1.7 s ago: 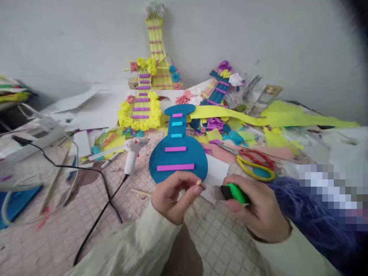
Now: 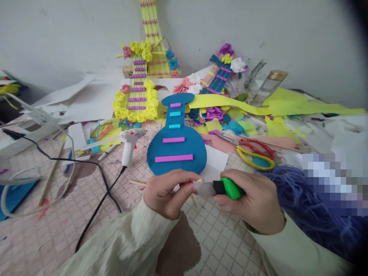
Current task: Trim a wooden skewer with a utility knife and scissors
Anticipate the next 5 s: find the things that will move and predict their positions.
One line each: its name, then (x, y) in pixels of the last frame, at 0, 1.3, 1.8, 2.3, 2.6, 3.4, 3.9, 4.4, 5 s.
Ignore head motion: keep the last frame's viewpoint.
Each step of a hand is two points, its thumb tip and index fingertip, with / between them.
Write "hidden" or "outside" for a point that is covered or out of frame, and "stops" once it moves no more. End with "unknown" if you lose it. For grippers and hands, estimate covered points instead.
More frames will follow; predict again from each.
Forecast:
green utility knife: (229, 188) (233, 193) (233, 193) (233, 195) (237, 179) (234, 197) (234, 197) (233, 196) (229, 198)
short wooden skewer piece: (199, 181) (202, 183) (203, 184) (201, 188) (206, 215) (201, 188) (203, 189) (202, 187) (199, 187)
left hand: (196, 183)/(203, 183) (201, 187)/(209, 186) (201, 189)/(211, 189) (195, 191)/(208, 195) (208, 218)/(209, 242) (197, 193)/(211, 194) (201, 195)/(211, 194) (197, 194)/(209, 191) (195, 195)/(204, 191)
right hand: (213, 200)/(226, 193) (215, 202)/(227, 195) (216, 201)/(227, 194) (215, 208)/(227, 197) (224, 180)/(236, 182) (217, 209)/(228, 199) (217, 210)/(227, 198) (213, 208)/(227, 199) (209, 207)/(223, 201)

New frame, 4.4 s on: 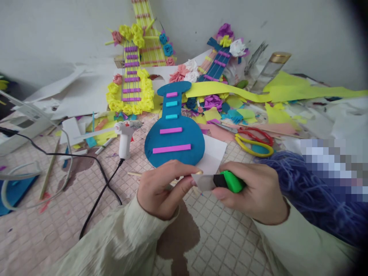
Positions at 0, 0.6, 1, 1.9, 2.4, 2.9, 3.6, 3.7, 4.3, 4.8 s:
short wooden skewer piece: (198, 173) (195, 173) (193, 171) (196, 165) (197, 170) (198, 175) (194, 174) stops
left hand: (193, 180)/(205, 176) (192, 182)/(200, 176) (191, 179)/(200, 172) (194, 171)/(202, 168) (193, 173)/(202, 171) (194, 178)/(205, 177) (196, 179)/(200, 176) stops
right hand: (209, 192)/(224, 184) (205, 192)/(220, 187) (205, 191)/(221, 185) (208, 183)/(224, 181) (207, 189)/(223, 182) (208, 198)/(225, 188) (210, 192)/(223, 184) stops

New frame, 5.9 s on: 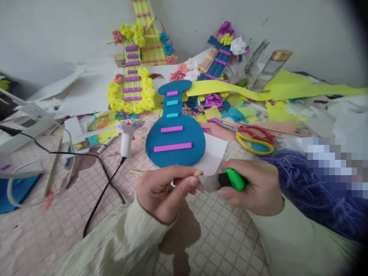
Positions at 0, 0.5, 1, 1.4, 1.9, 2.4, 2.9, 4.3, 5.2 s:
green utility knife: (232, 179) (231, 180) (230, 181) (229, 181) (227, 183) (228, 181) (244, 161) (229, 183) (230, 181)
left hand: (195, 178)/(202, 175) (199, 182)/(209, 181) (198, 181)/(207, 177) (195, 182)/(209, 175) (193, 183)/(211, 175) (191, 183)/(204, 174) (193, 184)/(203, 175) (194, 181)/(207, 182) (188, 174)/(203, 184)
right hand: (217, 192)/(227, 184) (216, 190)/(223, 181) (214, 192)/(222, 183) (212, 193)/(222, 187) (211, 192)/(221, 186) (208, 192)/(222, 183) (233, 160)/(242, 167) (212, 192)/(222, 185) (212, 193)/(222, 185)

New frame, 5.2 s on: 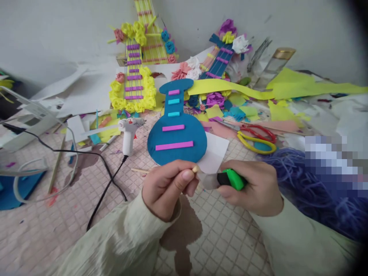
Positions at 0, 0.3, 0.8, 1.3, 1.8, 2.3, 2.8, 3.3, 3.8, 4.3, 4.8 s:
green utility knife: (232, 179) (233, 181) (233, 184) (233, 186) (240, 181) (236, 183) (232, 183) (231, 187) (239, 179) (233, 183) (232, 184)
short wooden skewer piece: (195, 169) (201, 173) (203, 179) (203, 185) (200, 178) (204, 177) (202, 176) (202, 180) (201, 176) stops
left hand: (191, 172)/(205, 181) (197, 176)/(207, 184) (199, 182)/(210, 190) (201, 188)/(207, 199) (201, 179)/(205, 194) (203, 181)/(216, 189) (201, 180)/(211, 182) (204, 184)/(208, 191) (202, 182)/(210, 181) (200, 182)/(210, 176) (200, 181)/(209, 174)
right hand: (214, 191)/(224, 183) (216, 192)/(225, 183) (217, 199)/(225, 188) (219, 207)/(228, 192) (224, 196)/(233, 185) (219, 193)/(231, 185) (215, 192)/(225, 186) (214, 200)/(224, 191) (222, 184)/(233, 184) (215, 191)/(225, 186) (215, 191)/(225, 187)

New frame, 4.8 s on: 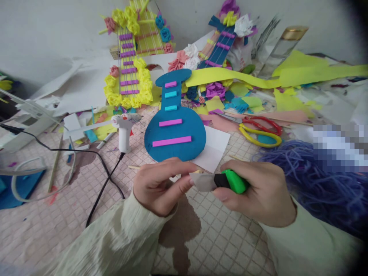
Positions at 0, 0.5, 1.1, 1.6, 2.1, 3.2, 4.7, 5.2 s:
green utility knife: (231, 181) (231, 181) (227, 182) (249, 143) (230, 179) (230, 183) (231, 187) (236, 183)
short wooden skewer piece: (197, 172) (196, 171) (194, 172) (197, 197) (192, 172) (194, 175) (192, 181) (191, 175)
left hand: (194, 179)/(204, 172) (194, 179)/(204, 171) (192, 179)/(204, 175) (198, 197)/(207, 191) (189, 182)/(201, 175) (190, 183)/(197, 173) (188, 188)/(195, 178) (190, 185)/(195, 177)
right hand: (211, 190)/(224, 184) (209, 191)/(226, 188) (206, 192)/(220, 182) (230, 148)/(250, 165) (210, 188)/(222, 180) (211, 195)/(222, 186) (211, 201)/(223, 188) (212, 195)/(226, 184)

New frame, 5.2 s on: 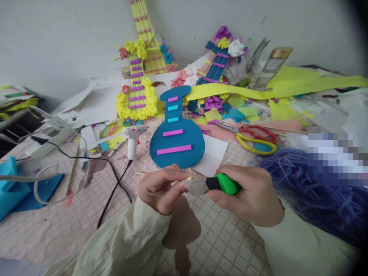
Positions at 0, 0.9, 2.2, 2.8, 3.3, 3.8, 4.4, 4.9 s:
green utility knife: (224, 184) (247, 175) (303, 176) outside hidden hidden hidden hidden
short wooden skewer piece: (189, 178) (199, 174) hidden hidden hidden hidden hidden hidden
left hand: (188, 186)/(192, 180) (198, 175)/(203, 185) (180, 152)/(194, 153) (163, 172)/(204, 166) unknown
right hand: (206, 195)/(220, 187) (211, 179)/(207, 166) (267, 174)/(262, 168) (235, 234)/(221, 199) outside/(154, 242) unknown

